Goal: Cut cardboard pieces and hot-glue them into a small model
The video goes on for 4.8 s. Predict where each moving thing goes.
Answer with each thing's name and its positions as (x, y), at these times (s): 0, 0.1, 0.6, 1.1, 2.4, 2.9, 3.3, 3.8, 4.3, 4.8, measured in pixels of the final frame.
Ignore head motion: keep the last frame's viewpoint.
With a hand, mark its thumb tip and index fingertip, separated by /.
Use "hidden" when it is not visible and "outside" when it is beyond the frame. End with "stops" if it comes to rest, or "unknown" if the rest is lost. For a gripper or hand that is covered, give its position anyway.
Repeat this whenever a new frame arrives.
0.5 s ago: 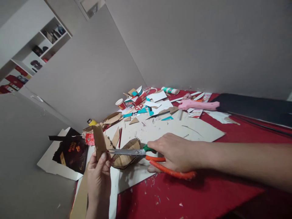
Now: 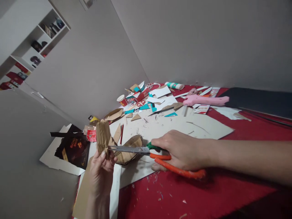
orange and green handled scissors: (152, 153) (152, 154) (153, 157) (152, 155) (152, 157) (153, 161) (153, 161) (156, 161) (153, 164) (150, 167)
curved corrugated cardboard piece: (104, 137) (104, 137) (102, 139) (104, 137) (112, 139) (112, 141) (112, 142) (113, 143) (111, 146) (110, 145)
left hand: (105, 152)/(102, 147) (106, 152)/(103, 147) (104, 151)/(101, 146) (106, 152)/(101, 147) (109, 152)/(108, 151) (105, 152)/(108, 153) (108, 153)/(110, 153) (108, 155)/(111, 146) (107, 157)/(111, 151) (106, 156)/(111, 151)
right hand: (153, 168)/(161, 156) (154, 169)/(162, 157) (155, 171)/(167, 161) (153, 169)/(164, 159) (152, 170)/(168, 167) (150, 172)/(168, 168) (149, 171)/(169, 170) (153, 172)/(169, 171) unknown

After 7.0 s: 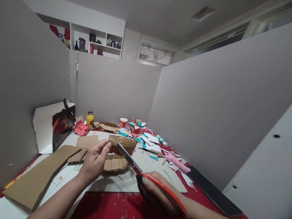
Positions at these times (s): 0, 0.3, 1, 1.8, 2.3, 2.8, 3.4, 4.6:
orange and green handled scissors: (143, 175) (143, 177) (145, 174) (143, 176) (149, 171) (148, 181) (144, 181) (141, 177)
curved corrugated cardboard piece: (124, 144) (126, 146) (127, 147) (125, 149) (129, 144) (112, 141) (115, 152) (123, 151)
left hand: (112, 145)/(119, 142) (113, 144)/(120, 143) (117, 148)/(122, 144) (115, 150)/(117, 148) (116, 146)/(118, 145) (105, 138)/(103, 135) (112, 144)/(108, 146) (114, 143)/(108, 145)
right hand: (144, 176)/(153, 205) (143, 181)/(154, 206) (145, 180)/(157, 191) (142, 184)/(152, 192) (151, 172)/(155, 197) (153, 179)/(155, 218) (148, 175)/(148, 212) (141, 174)/(140, 205)

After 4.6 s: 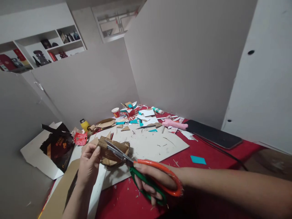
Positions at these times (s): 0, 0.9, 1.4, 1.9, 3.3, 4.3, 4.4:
orange and green handled scissors: (134, 164) (132, 176) (134, 175) (137, 175) (143, 159) (140, 161) (140, 159)
curved corrugated cardboard piece: (112, 149) (114, 155) (113, 159) (113, 157) (114, 152) stops
left hand: (99, 148)/(97, 151) (101, 150)/(102, 150) (104, 150)/(105, 150) (102, 150)/(102, 154) (106, 152)/(101, 151) stops
right hand: (132, 162)/(141, 188) (131, 180)/(141, 193) unknown

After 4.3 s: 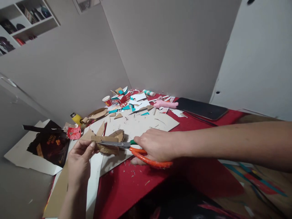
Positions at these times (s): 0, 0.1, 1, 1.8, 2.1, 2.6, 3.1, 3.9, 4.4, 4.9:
orange and green handled scissors: (132, 147) (132, 145) (137, 146) (136, 138) (136, 139) (135, 136) (135, 138) (133, 141) (131, 141) (137, 141)
curved corrugated cardboard piece: (105, 143) (105, 144) (110, 150) (110, 154) (112, 157) (105, 138) (108, 140) (105, 140) (103, 142) (107, 137)
left hand: (94, 143)/(91, 144) (94, 143)/(91, 144) (99, 144)/(95, 145) (96, 147)/(95, 153) (98, 148)/(97, 155) (98, 146)/(97, 146) (99, 146)/(99, 148) (93, 144)/(94, 146) (94, 145)/(93, 146) (102, 147)/(96, 145)
right hand: (132, 163)/(143, 149) (133, 162)/(142, 146) (139, 154)/(147, 143) (141, 145)/(146, 135) (141, 143)/(147, 134) (139, 144)/(148, 134) (140, 144)/(147, 134) (135, 150)/(147, 140) (133, 150)/(143, 141) (139, 152)/(147, 140)

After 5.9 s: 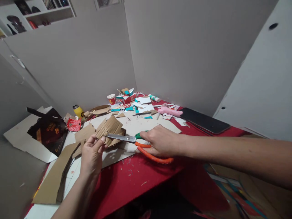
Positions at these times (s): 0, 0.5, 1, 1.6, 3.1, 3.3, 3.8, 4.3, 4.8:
orange and green handled scissors: (136, 141) (142, 139) (139, 138) (136, 139) (147, 121) (148, 122) (147, 122) (150, 120) (150, 120)
curved corrugated cardboard piece: (109, 130) (112, 130) (105, 129) (104, 132) (96, 123) (99, 126) (108, 129) (115, 132) (114, 133)
left hand: (107, 138)/(100, 138) (108, 141)/(104, 138) (107, 140)/(101, 140) (107, 140)/(101, 141) (96, 133)/(93, 130) (96, 133)/(96, 129) (101, 136)/(100, 132) (106, 138)/(103, 130) (106, 140)/(102, 127)
right hand: (138, 149)/(145, 141) (144, 146)/(151, 139) (143, 145)/(151, 139) (138, 145)/(147, 140) (150, 123)/(155, 118) (152, 124)/(156, 120) (148, 123)/(150, 120) (122, 119)/(121, 121) (123, 121)/(120, 119)

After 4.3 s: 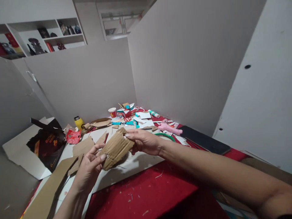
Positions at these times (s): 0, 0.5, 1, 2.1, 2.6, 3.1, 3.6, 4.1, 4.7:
curved corrugated cardboard piece: (116, 148) (115, 149) (112, 143) (105, 143) (104, 147) (107, 147) (106, 145) (109, 151) (110, 149)
left hand: (107, 155)/(104, 146) (107, 157)/(104, 142) (111, 153)/(105, 147) (113, 153)/(110, 156) (110, 153)/(109, 152) (111, 152)/(110, 148) (110, 153)/(110, 149) (107, 151)/(107, 145) (106, 150)/(99, 135)
right hand: (125, 136)/(123, 138) (125, 137)/(122, 135) (122, 145)/(123, 147) (114, 156)/(115, 154) (116, 155)/(116, 157) (117, 153)/(117, 154) (118, 150)/(119, 154) (114, 137)/(107, 133) (118, 141)/(113, 143)

